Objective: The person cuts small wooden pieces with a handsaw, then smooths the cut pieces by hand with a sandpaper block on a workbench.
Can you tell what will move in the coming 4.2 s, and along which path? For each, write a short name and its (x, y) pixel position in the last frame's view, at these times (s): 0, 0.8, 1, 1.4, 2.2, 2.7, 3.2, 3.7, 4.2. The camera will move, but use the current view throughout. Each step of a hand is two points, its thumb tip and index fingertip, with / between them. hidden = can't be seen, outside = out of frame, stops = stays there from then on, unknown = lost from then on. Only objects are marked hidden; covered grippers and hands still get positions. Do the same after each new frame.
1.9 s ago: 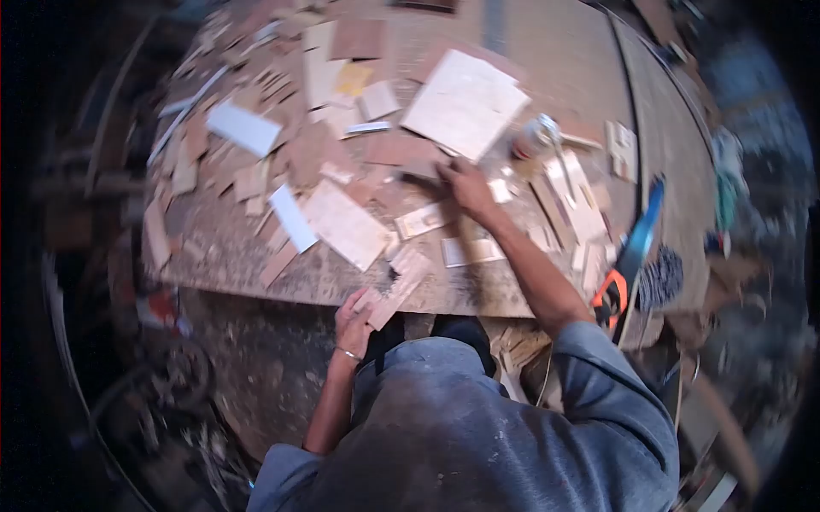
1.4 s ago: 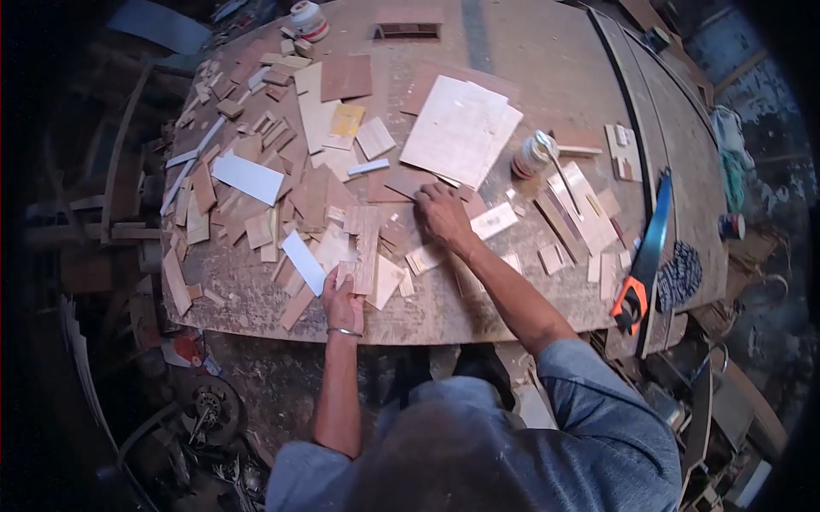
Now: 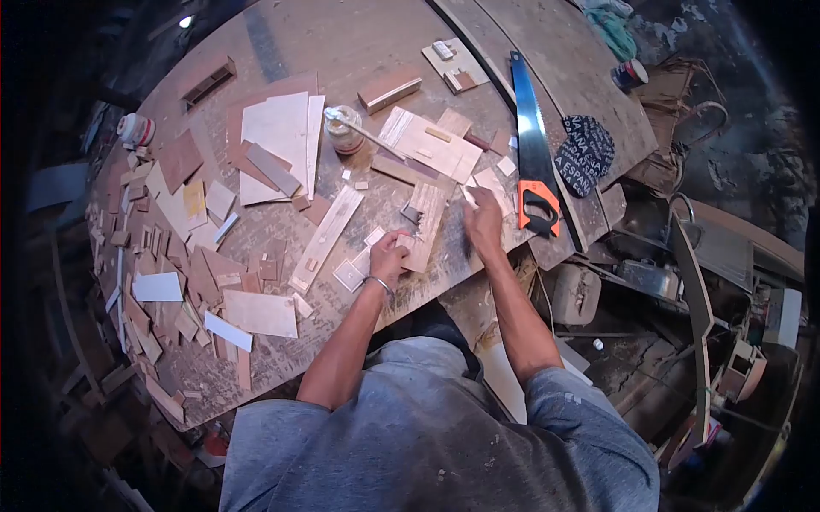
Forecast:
notched plywood panel: (423, 227) (398, 273) (440, 282) (445, 285) (437, 285) (456, 282) stops
long wooden sanding block: (401, 173) (460, 192) (473, 284) (433, 295) (471, 289) (454, 292) (456, 284) (458, 282) (442, 365)
left hand: (405, 251)/(406, 233) (373, 294)/(385, 279) (407, 291)/(419, 284) (415, 307)/(418, 283) (415, 303)/(418, 282) (425, 280)/(431, 273) (427, 283)/(437, 282) (427, 285)/(436, 282) (432, 283)/(433, 275)
right hand: (466, 203)/(468, 188) (461, 216)/(471, 199) (462, 297)/(479, 279) (424, 311)/(439, 294) (460, 301)/(480, 286) (436, 310)/(462, 294) (439, 301)/(463, 285) (437, 307)/(459, 293) (427, 378)/(451, 366)

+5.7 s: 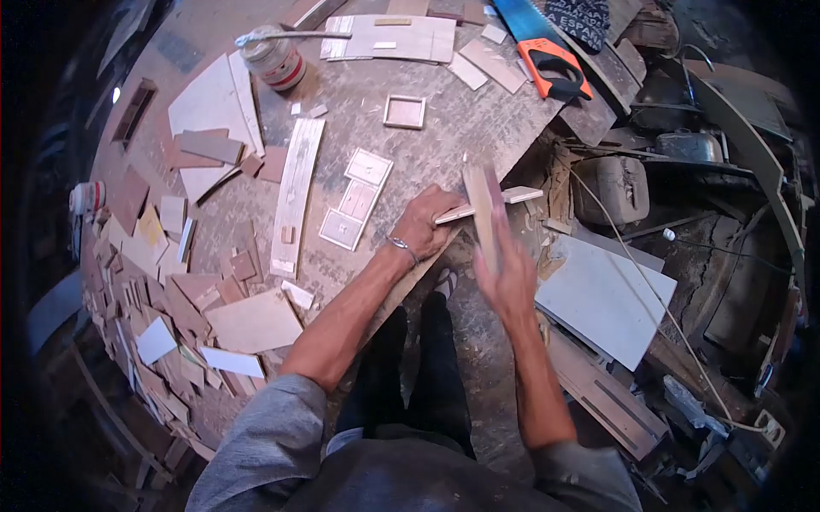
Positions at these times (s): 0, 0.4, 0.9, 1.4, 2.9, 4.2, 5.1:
notched plywood panel: (487, 205) (488, 205) (487, 200) (489, 204) (489, 203) (489, 194) (468, 231)
long wooden sanding block: (486, 215) (480, 186) (483, 191) (491, 228) (484, 196) (493, 191) (482, 280)
left hand: (451, 219)/(464, 209) (450, 214)/(464, 205) (454, 215)/(468, 206) (454, 216)/(466, 206) (454, 218)/(469, 208) (465, 212)/(465, 196) (477, 208)/(494, 188)
right hand: (480, 251)/(500, 207) (479, 231)/(495, 181) (480, 237)/(500, 186) (487, 256)/(507, 204) (480, 241)/(497, 189) (490, 232)/(510, 178) (497, 271)/(474, 278)

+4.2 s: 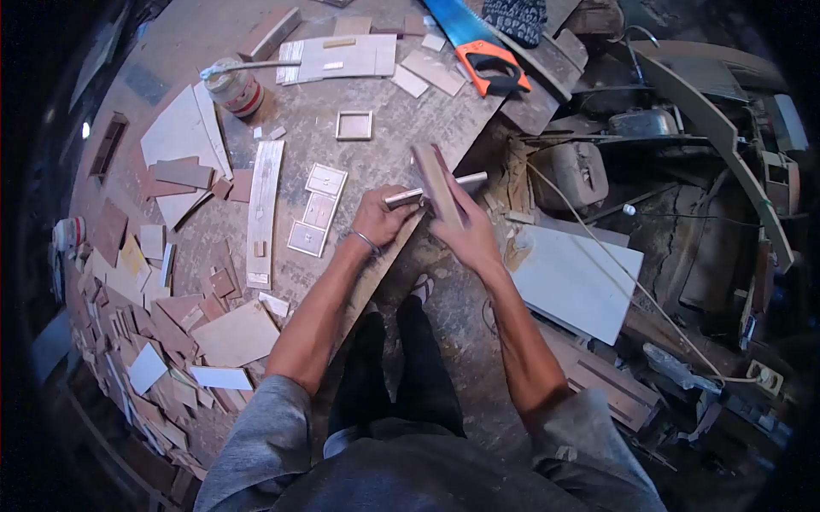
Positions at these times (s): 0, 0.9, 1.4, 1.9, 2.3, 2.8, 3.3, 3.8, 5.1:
notched plywood panel: (436, 191) (421, 226) (420, 222) stops
long wooden sanding block: (437, 187) (438, 268) (436, 244) (428, 234) (432, 229) (428, 231) (426, 232) (427, 230) (428, 222)
left hand: (416, 209)/(415, 195) (427, 204)/(441, 185) (417, 205)/(436, 180) (412, 208)/(431, 190) stops
right hand: (438, 223)/(451, 173) (450, 259)/(431, 268) (453, 229)/(431, 242) (436, 215)/(418, 231) (440, 212)/(422, 230) (436, 208)/(420, 222) (435, 214)/(418, 232) (438, 208)/(420, 221) (438, 202)/(421, 223)

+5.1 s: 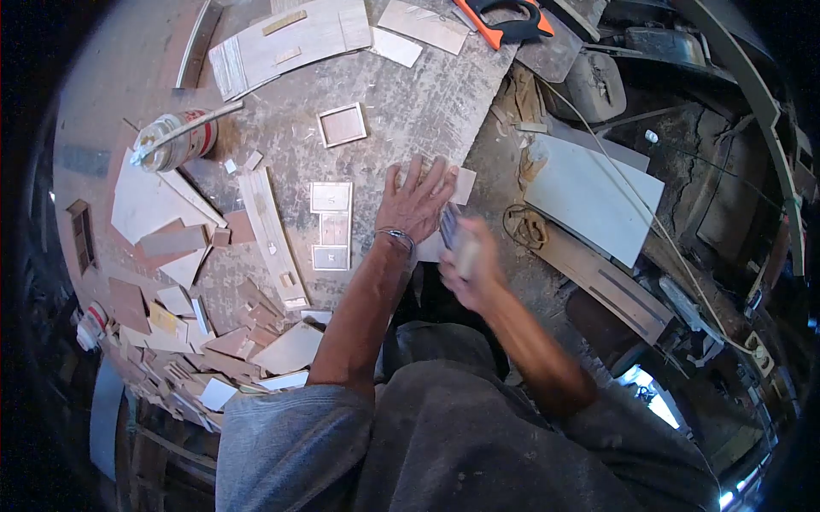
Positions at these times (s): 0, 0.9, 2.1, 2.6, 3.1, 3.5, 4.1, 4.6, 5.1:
notched plywood panel: (439, 212) (441, 212) (440, 213) (440, 213) (446, 224) (438, 225) (446, 216) (454, 222) (459, 208)
long wooden sanding block: (457, 241) (455, 229) (451, 230) (461, 241) (532, 261) (452, 220) (446, 226) (500, 239) (454, 234)
left hand: (438, 201)/(453, 174) (439, 200)/(453, 175) (437, 200)/(451, 172) (438, 199)/(452, 174) (450, 220)/(456, 178) (427, 230)/(415, 206) (429, 258)/(399, 228) (420, 253)/(422, 231) (407, 229)/(422, 211)
right hand: (465, 217)/(450, 241) (467, 216)/(448, 236) (461, 210)/(445, 232) (459, 194)/(441, 218) (537, 264)/(518, 258) (437, 236)/(446, 219) (461, 248)/(466, 219) (489, 268)/(514, 237) (450, 256)/(458, 222)

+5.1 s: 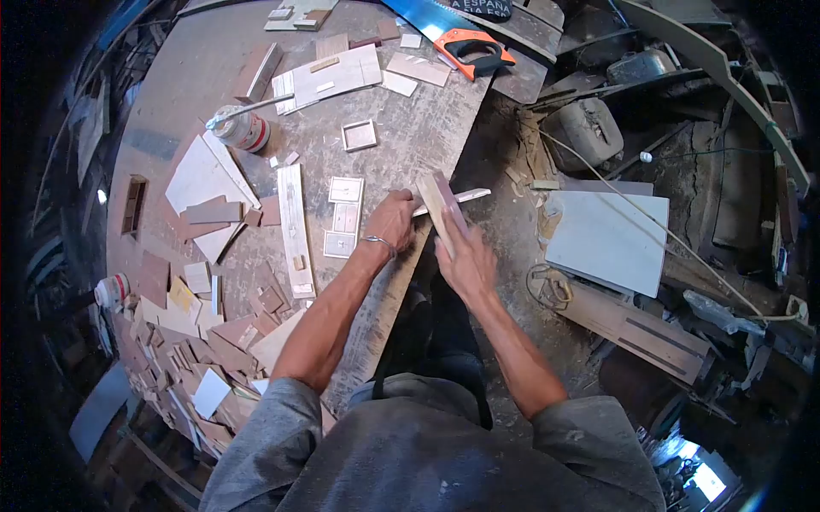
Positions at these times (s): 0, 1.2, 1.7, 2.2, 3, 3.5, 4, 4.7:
long wooden sanding block: (443, 212) (447, 224) (447, 219) (475, 287) (463, 226) (456, 219) (453, 213) (453, 212)
left hand: (406, 219)/(420, 204) (406, 214)/(413, 203) (406, 215)/(411, 204) (408, 225)/(416, 205) (424, 202)/(424, 175) (443, 182)/(457, 160) (444, 189)/(460, 164) (442, 191)/(458, 164)
right hand: (441, 236)/(446, 201) (439, 253)/(449, 220) (441, 247)/(450, 211) (473, 310)/(484, 282) (472, 202)/(456, 217) (461, 188)/(446, 211) (459, 178)/(446, 194) (460, 176)/(443, 188)

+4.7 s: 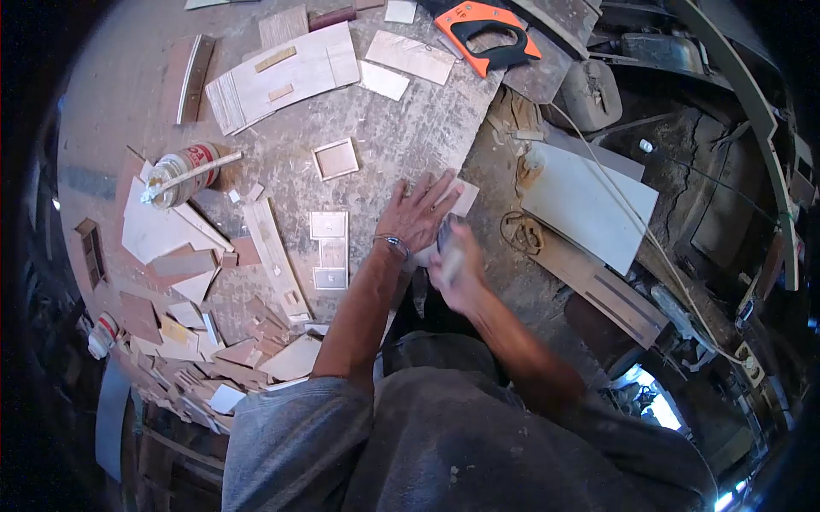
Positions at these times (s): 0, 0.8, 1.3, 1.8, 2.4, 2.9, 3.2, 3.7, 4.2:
notched plywood panel: (438, 219) (439, 220) (441, 222) (440, 222) (446, 233) (389, 284) (366, 307) (386, 343) (380, 357)
long wooden sanding block: (450, 248) (456, 240) (464, 259) (451, 236) (564, 213) (418, 86) stops
small square wooden tray: (336, 159) (336, 159) (336, 159) (336, 159) (336, 159) (336, 159) (340, 154) (423, 325) (407, 335)
left hand: (436, 217)/(456, 186) (439, 215)/(456, 187) (439, 217)/(458, 187) (437, 215)/(457, 188) (449, 233)/(447, 204) (377, 278)/(385, 274) (371, 311)/(364, 298) (372, 353)/(364, 324) (387, 364)/(365, 339)
right hand: (461, 221)/(441, 231) (464, 214)/(446, 225) (472, 236)/(456, 253) (459, 212)/(443, 226) (555, 262)/(574, 223) (385, 157)/(366, 112) (357, 188)/(331, 144) (462, 363)/(419, 347) (437, 378)/(398, 351)

